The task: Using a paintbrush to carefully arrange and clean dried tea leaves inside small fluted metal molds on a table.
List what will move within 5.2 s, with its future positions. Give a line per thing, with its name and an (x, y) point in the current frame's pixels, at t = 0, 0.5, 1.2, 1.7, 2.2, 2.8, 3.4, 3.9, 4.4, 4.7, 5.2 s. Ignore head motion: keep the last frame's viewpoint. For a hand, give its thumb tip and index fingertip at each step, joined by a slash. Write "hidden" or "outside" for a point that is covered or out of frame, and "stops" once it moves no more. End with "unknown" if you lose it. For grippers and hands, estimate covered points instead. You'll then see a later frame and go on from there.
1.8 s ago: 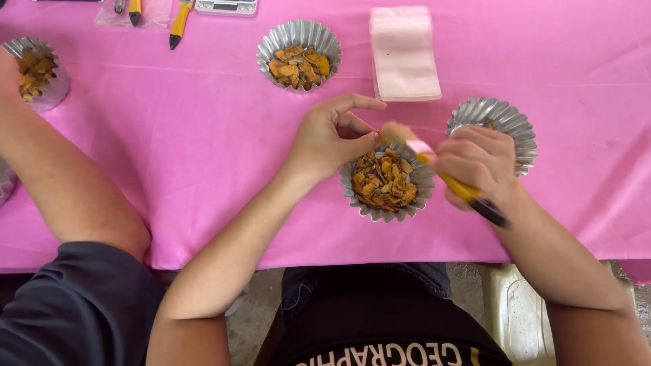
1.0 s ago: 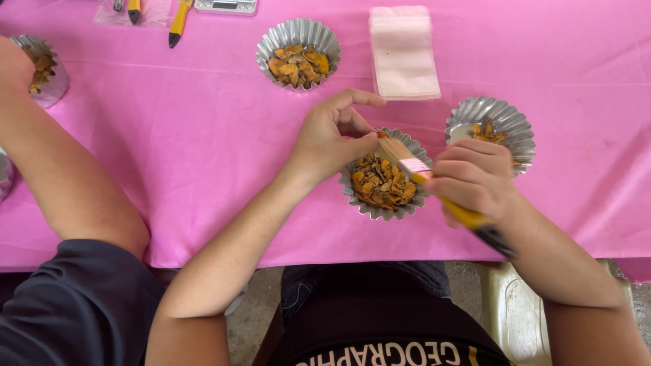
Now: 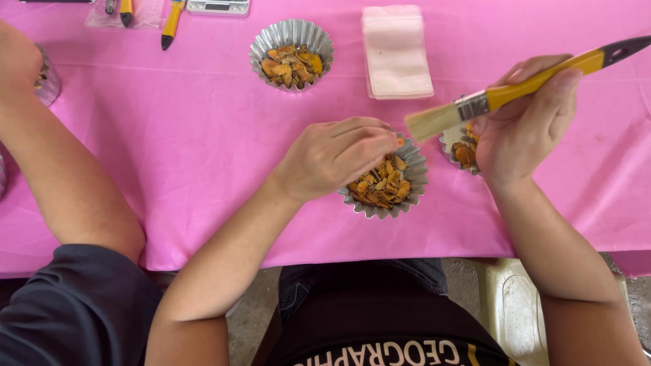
yellow-handled paintbrush: (524, 89) (474, 102) (629, 75) (588, 84) (556, 91) (519, 115) (446, 189) (451, 189) (426, 199) (415, 214) (415, 206)
small dried orange slice: hidden hidden hidden hidden hidden (387, 157) hidden hidden (381, 140) stops
left hand: (391, 148)/(390, 142) (388, 151)/(395, 155) (456, 142)/(464, 142) (460, 144)/(459, 133) (393, 189)/(402, 184) (383, 163)/(391, 159) (376, 142)/(380, 139) (372, 139)/(377, 134) stops
right hand: (572, 78)/(518, 80) (496, 95)/(460, 100) outside/(644, 89) unknown

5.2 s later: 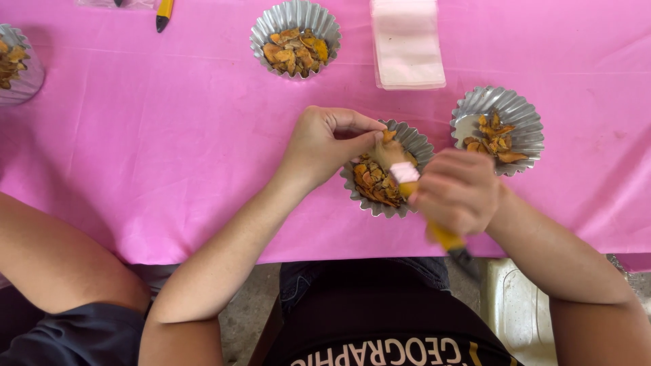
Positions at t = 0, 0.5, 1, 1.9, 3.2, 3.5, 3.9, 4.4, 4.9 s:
yellow-handled paintbrush: (424, 207) (465, 150) (528, 117) (492, 113) (473, 129) (478, 131) (488, 215) (501, 213) (501, 176)
small dried orange slice: (389, 135) (389, 133) (393, 123) hidden (378, 120) (380, 120) (406, 147) (404, 157) (405, 158)
left hand: (381, 139)/(385, 129) (384, 134)/(387, 127) (383, 133)/(392, 114) (382, 117)/(427, 133) (365, 120)/(379, 115) (377, 120)/(378, 123) (399, 154)/(404, 144) (397, 161)/(403, 154) (398, 162)/(402, 155)
right hand: (424, 231)/(418, 202) (490, 133)/(479, 138) (550, 127)/(510, 106) (510, 122)/(479, 108) (488, 130)/(461, 140) (490, 134)/(459, 136) (477, 181)/(479, 205) (508, 240)/(481, 199) (486, 167)/(481, 185)

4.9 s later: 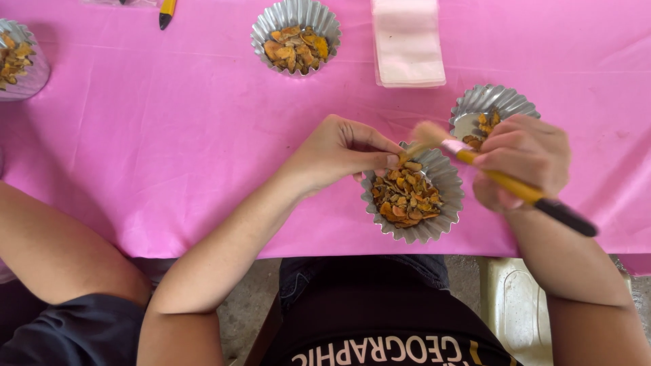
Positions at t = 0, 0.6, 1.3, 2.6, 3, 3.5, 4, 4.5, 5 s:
yellow-handled paintbrush: (498, 176) (481, 174) (501, 168) (543, 135) (519, 157) (529, 135) (507, 170) (549, 92) outside
small dried orange slice: (403, 158) (397, 151) (399, 156) (409, 150) (407, 147) (404, 144) (409, 151) (414, 158) hidden
left hand: (395, 162)/(400, 155) (392, 155)/(396, 149) (393, 160)/(400, 155) (400, 154)/(401, 152) (404, 145)/(396, 150) (394, 147)/(395, 154) (394, 151)/(394, 158) (405, 160)/(404, 166) (484, 136)/(490, 141)
right hand: (483, 166)/(479, 185) (467, 166)/(460, 174) (491, 165)/(471, 171) (560, 153)/(520, 130) (531, 161)/(492, 143) (532, 158)/(508, 126) (523, 181)/(483, 154) (563, 95)/(517, 85) outside

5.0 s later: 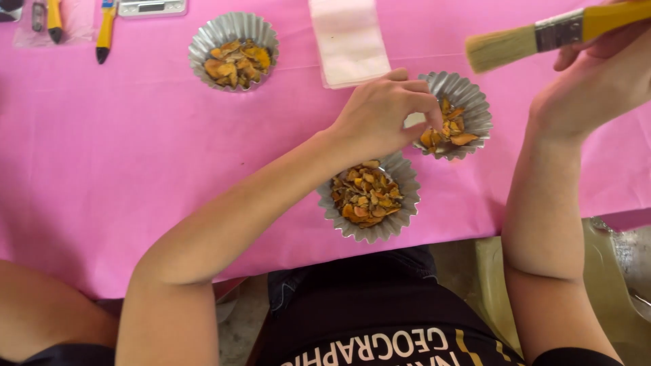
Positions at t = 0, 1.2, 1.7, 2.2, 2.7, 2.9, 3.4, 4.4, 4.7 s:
yellow-handled paintbrush: (595, 22) (538, 40) (513, 52) (481, 89) (471, 101) (471, 102) (474, 106) (388, 168) (465, 123)
fluted metal mold of dried slices: (368, 194) (368, 194) (368, 194) (368, 194) (372, 184) (375, 182) (367, 187) stops
broad dried orange slice: hidden hidden hidden (350, 174) (354, 171) (355, 170) (359, 168) (346, 141) (359, 164)
left hand: (429, 125)/(434, 129) (345, 152)/(359, 165) (346, 166)/(349, 168) (342, 167)/(348, 163) (331, 162)/(347, 160) (336, 160)/(355, 156) (351, 166)/(356, 158) (336, 148)/(337, 152) (351, 161)/(348, 160)
right hand: outside/(602, 49) (585, 44)/(553, 56) (584, 42)/(531, 40) (528, 86)/(489, 70) (510, 107)/(477, 84) (513, 106)/(477, 86) (514, 118)/(478, 91) (398, 175)/(389, 157) (472, 142)/(446, 105)

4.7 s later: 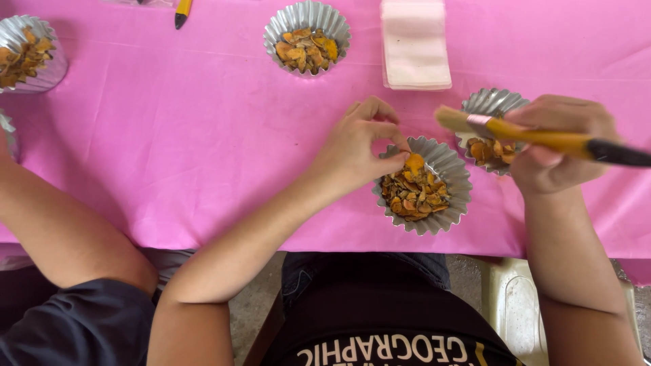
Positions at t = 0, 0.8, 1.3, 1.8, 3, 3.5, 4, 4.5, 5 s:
yellow-handled paintbrush: (539, 137) (525, 87) (445, 141) (480, 138) (476, 143) (558, 61) (563, 86) (516, 82) (529, 90)
fluted metal mold of dried slices: (422, 185) (400, 153) stops
broad dried orange slice: (414, 163) (391, 120) (390, 117) (389, 115) (388, 114) (404, 114) (405, 125) (402, 120) (405, 130)
left hand: (406, 158)/(403, 157) (380, 117)/(376, 125) (374, 117)/(373, 115) (377, 116)/(374, 115) (376, 117)/(375, 115) (392, 116)/(395, 103) (402, 121)/(387, 127) (401, 114)/(384, 122) (405, 120)/(391, 129)
right hand: (548, 156)/(519, 118) (534, 89)/(507, 85) (441, 157)/(424, 138) (459, 149)/(441, 133) (451, 155)/(441, 136) (573, 60)/(557, 40) (566, 75)/(532, 80) (514, 79)/(493, 78) (539, 75)/(511, 81)

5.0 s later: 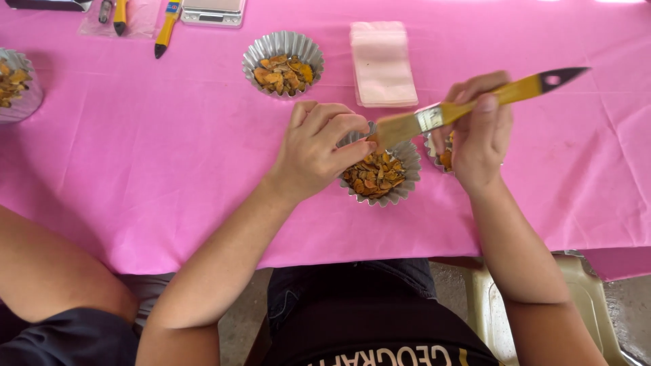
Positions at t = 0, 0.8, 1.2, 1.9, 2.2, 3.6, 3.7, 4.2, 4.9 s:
yellow-handled paintbrush: (476, 104) (485, 91) (498, 92) (427, 128) (419, 122) (425, 135) (400, 144) (428, 120) (423, 132)
broad dried orange slice: (375, 143) (376, 138) (375, 128) (360, 119) (361, 126) (361, 124) (361, 119) (367, 128) (366, 125)
left hand: (375, 134)/(363, 143) (379, 133)/(360, 143) (368, 127)/(361, 132) (352, 124)/(350, 116) (355, 129)/(356, 123) (352, 123)/(352, 119) (354, 124)/(354, 120) stops
right hand: (482, 91)/(461, 97) (482, 83)/(461, 91) (488, 88)/(474, 85) (416, 136)/(408, 123) (415, 129)/(407, 116) (413, 138)/(402, 127) (398, 144)/(387, 135) (413, 125)/(405, 119) (410, 141)/(400, 126)

